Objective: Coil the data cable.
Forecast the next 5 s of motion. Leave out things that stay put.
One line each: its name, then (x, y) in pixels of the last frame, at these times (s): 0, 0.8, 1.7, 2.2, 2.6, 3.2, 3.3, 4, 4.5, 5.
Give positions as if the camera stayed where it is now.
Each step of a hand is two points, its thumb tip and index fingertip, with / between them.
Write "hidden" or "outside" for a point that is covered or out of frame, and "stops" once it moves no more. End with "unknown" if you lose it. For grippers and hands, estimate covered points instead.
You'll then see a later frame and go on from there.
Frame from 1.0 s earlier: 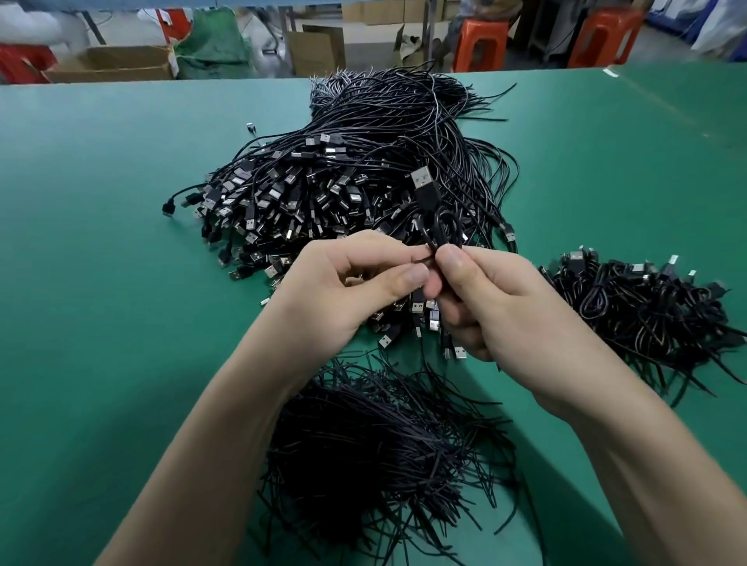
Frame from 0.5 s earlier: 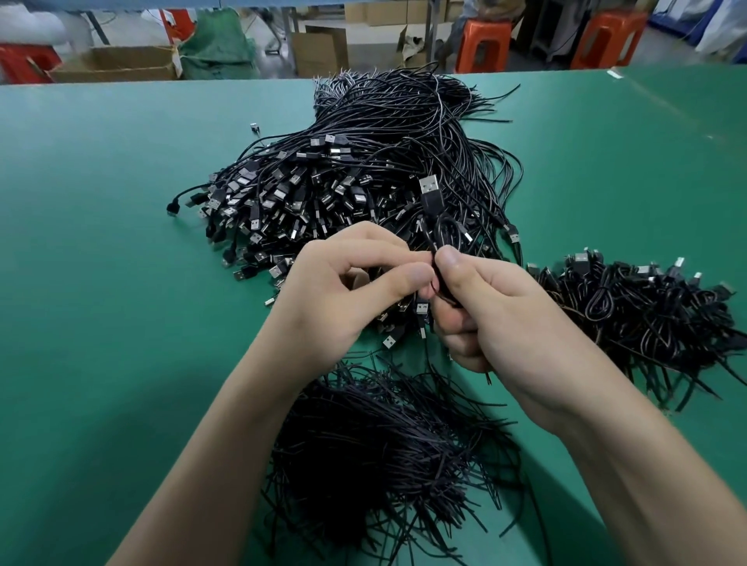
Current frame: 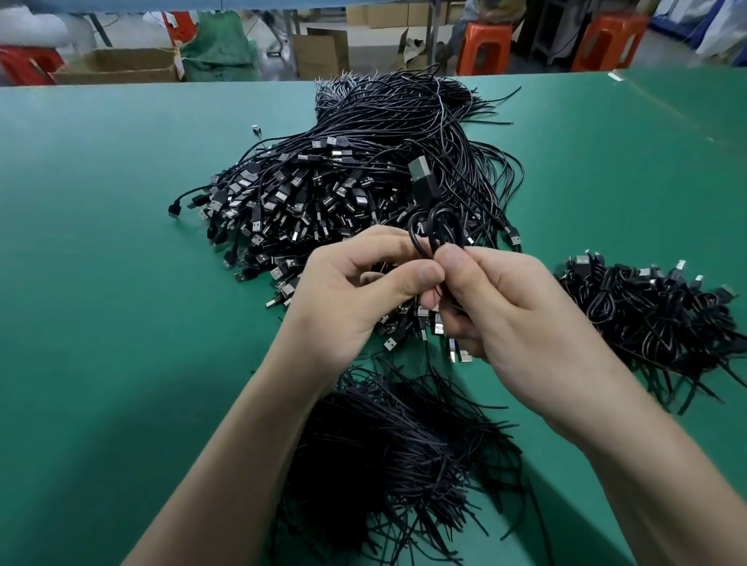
coiled black USB cable: (440, 243) (445, 238) (449, 243) (437, 232) (430, 233) (464, 251) (465, 250) (470, 274) (472, 253) (455, 278)
black twist tie: (440, 281) (457, 288) (462, 257) (457, 247) (451, 255) (468, 265) (469, 264) (480, 275) (477, 262) hidden
left hand: (430, 270)/(435, 284) (454, 275)/(447, 266) (432, 245)/(458, 281) (435, 238)/(470, 248) (427, 247)/(440, 274) (448, 268)/(463, 254) (447, 272)/(464, 257) (446, 281)/(492, 250) (458, 284)/(470, 236) (457, 264)/(463, 265)
right hand: (442, 242)/(423, 311) (449, 242)/(469, 335) (449, 274)/(452, 308) (440, 272)/(444, 322) (437, 258)/(454, 236) (474, 239)/(478, 258) (473, 244)/(477, 261) (471, 257)/(475, 257) (471, 250)/(478, 255) (459, 244)/(465, 263)

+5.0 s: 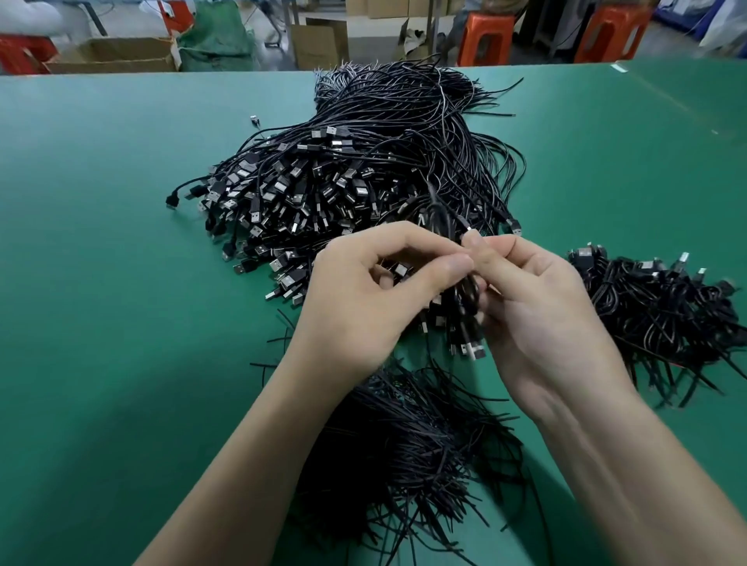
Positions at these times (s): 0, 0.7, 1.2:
coiled black USB cable: (458, 268) (460, 267) (586, 278)
left hand: (460, 254)/(466, 255) (422, 264)/(460, 255) (439, 278)/(477, 270)
right hand: (462, 235)/(468, 254) (464, 233)/(453, 240) (569, 257)/(579, 259)

